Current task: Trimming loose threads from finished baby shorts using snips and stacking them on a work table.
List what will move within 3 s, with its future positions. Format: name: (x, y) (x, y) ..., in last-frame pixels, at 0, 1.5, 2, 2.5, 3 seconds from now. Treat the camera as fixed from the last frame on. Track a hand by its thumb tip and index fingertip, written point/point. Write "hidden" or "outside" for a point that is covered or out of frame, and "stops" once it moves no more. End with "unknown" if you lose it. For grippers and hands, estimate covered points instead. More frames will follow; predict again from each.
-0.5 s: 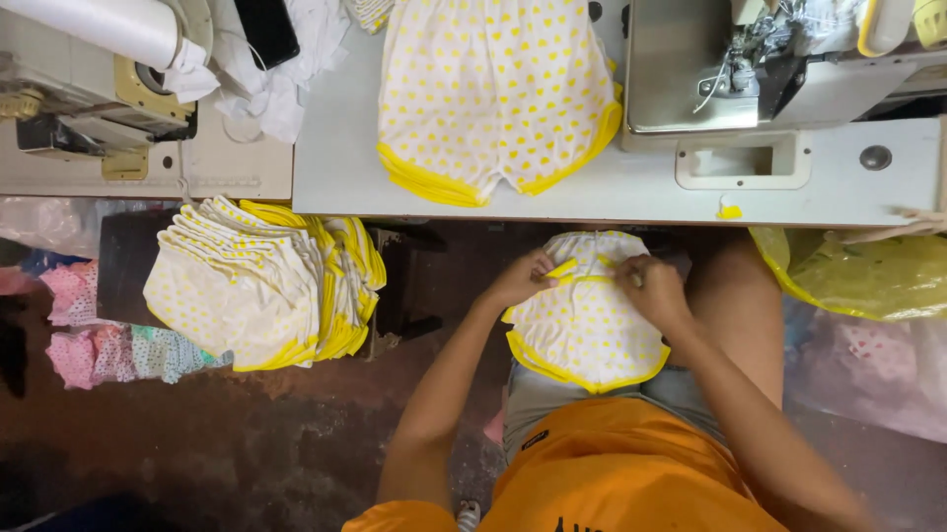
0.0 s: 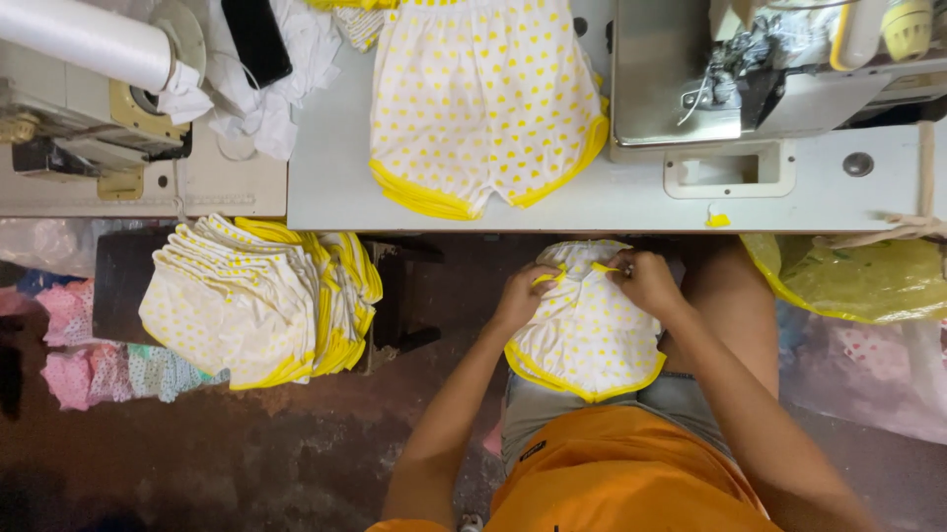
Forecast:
white baby shorts with yellow dots and trim: (586, 325) (686, 230) (686, 187) (667, 174) (672, 176)
dark metal thread snips: hidden (833, 178) (826, 168) (813, 158) (814, 154)
left hand: (559, 279)/(562, 271) (722, 117)/(725, 90) (744, 138)/(750, 92) (694, 55)/(691, 26) (659, 68)/(658, 77)
right hand: (611, 273)/(609, 267) (755, 190)/(784, 155) (767, 151)/(775, 154) (764, 143)/(774, 140) (758, 138)/(762, 162)

